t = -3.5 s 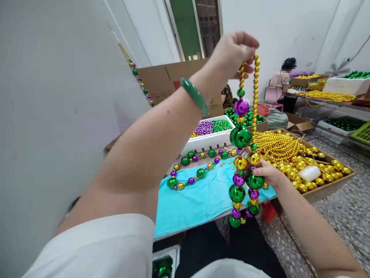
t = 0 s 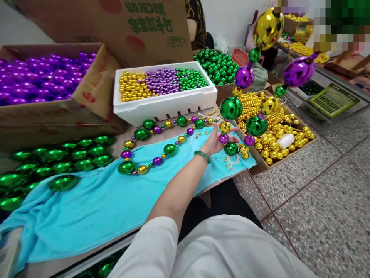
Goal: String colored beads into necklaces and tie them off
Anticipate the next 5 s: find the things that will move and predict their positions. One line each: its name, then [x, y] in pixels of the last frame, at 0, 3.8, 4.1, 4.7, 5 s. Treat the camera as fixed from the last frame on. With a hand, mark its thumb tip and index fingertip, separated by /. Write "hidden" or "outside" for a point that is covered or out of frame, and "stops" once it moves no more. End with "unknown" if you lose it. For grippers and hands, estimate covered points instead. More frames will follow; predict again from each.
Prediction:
green, purple and gold bead necklace: hidden [42, 188] [68, 213] [61, 214] [58, 214]
left hand: [221, 123]/[238, 133] outside outside unknown

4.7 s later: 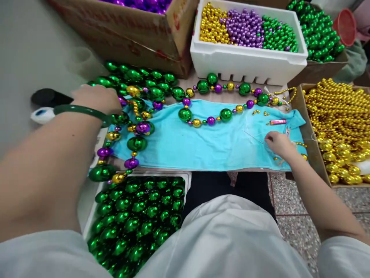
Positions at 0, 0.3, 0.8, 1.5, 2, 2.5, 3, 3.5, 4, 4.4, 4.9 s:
large bead necklace with white cord ends: [225, 102] [225, 102] [225, 102] [227, 93] stops
small loose gold beads: [260, 113] [260, 113] [260, 113] [260, 113] [260, 113] [260, 113] [260, 113] [260, 113] [264, 113] [265, 123] [266, 125]
right hand: [268, 140]/[265, 140] [260, 140]/[259, 141] [279, 135]/[276, 134] [268, 93]/[269, 87] [285, 101]/[282, 101] [284, 107]/[283, 107] [280, 112]/[279, 113] [280, 105]/[278, 105] [284, 96]/[283, 95] [282, 114]/[280, 115] [287, 126]/[285, 127]

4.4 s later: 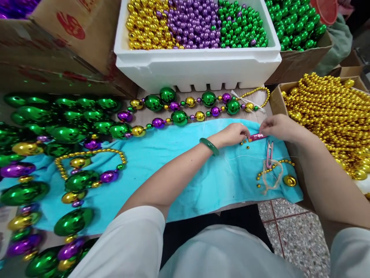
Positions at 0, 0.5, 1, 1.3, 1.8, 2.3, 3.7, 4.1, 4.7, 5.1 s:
long metal needle: hidden hidden hidden hidden [219, 180] [226, 181] hidden hidden [217, 160] [216, 164]
thin white thread: [237, 158] [237, 158] [237, 158] [237, 158] [233, 171] [235, 190] [199, 176] [196, 182] [206, 174] [199, 173]
left hand: [244, 136]/[250, 138] [229, 133]/[233, 132] [229, 128]/[232, 124] [243, 135]/[246, 131] [230, 181]/[233, 181] [220, 173]/[225, 172] unknown
right hand: [261, 131]/[260, 131] [269, 145]/[268, 146] [276, 148]/[275, 149] [268, 150]/[266, 151] [249, 159]/[247, 160] [244, 195]/[242, 197] [291, 173]/[280, 166] [258, 185]/[251, 176] [225, 176]/[222, 170] [222, 174]/[218, 169]

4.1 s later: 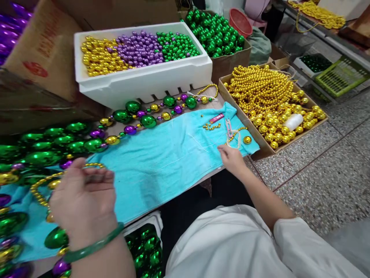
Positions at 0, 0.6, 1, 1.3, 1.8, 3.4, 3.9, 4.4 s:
green, purple and gold bead necklace: [35, 197] [35, 197] [35, 197] [35, 197] outside hidden hidden outside
thin white thread: [168, 158] [176, 155] [170, 157] [179, 155] [194, 157] stops
left hand: [84, 164]/[89, 160] [162, 164]/[161, 158] [153, 162]/[155, 156] [156, 167]/[160, 164] [53, 227]/[40, 232] unknown
right hand: [220, 150]/[217, 148] [198, 156]/[195, 153] [194, 155]/[192, 153] [195, 157]/[191, 157] [189, 156]/[186, 144] unknown

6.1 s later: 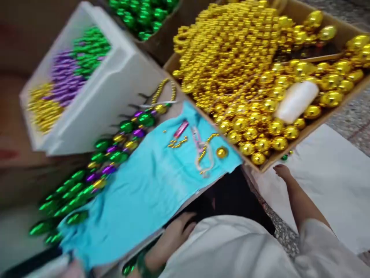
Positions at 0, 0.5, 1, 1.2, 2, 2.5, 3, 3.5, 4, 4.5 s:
long metal needle: hidden [148, 186] [148, 186] [148, 186] [94, 241] [97, 240] [117, 234] [128, 227] [124, 222] [124, 221]
thin white thread: hidden [177, 187] [165, 181] [170, 178] [158, 180] [162, 190] [105, 221] [91, 235] [96, 234] [96, 231]
left hand: [199, 218]/[200, 210] [167, 210]/[172, 202] [177, 197]/[183, 187] [180, 193]/[185, 189] [71, 252]/[81, 241] [73, 251]/[83, 239] [95, 239]/[105, 226] [107, 231]/[116, 220] stops
right hand: [273, 160]/[274, 161] [210, 192]/[211, 191] [177, 174]/[180, 171] [181, 172]/[185, 171] [144, 193]/[149, 191] [141, 195]/[151, 191] [105, 219]/[114, 213] [93, 233]/[103, 228] [100, 232]/[104, 231] [98, 230]/[105, 228]

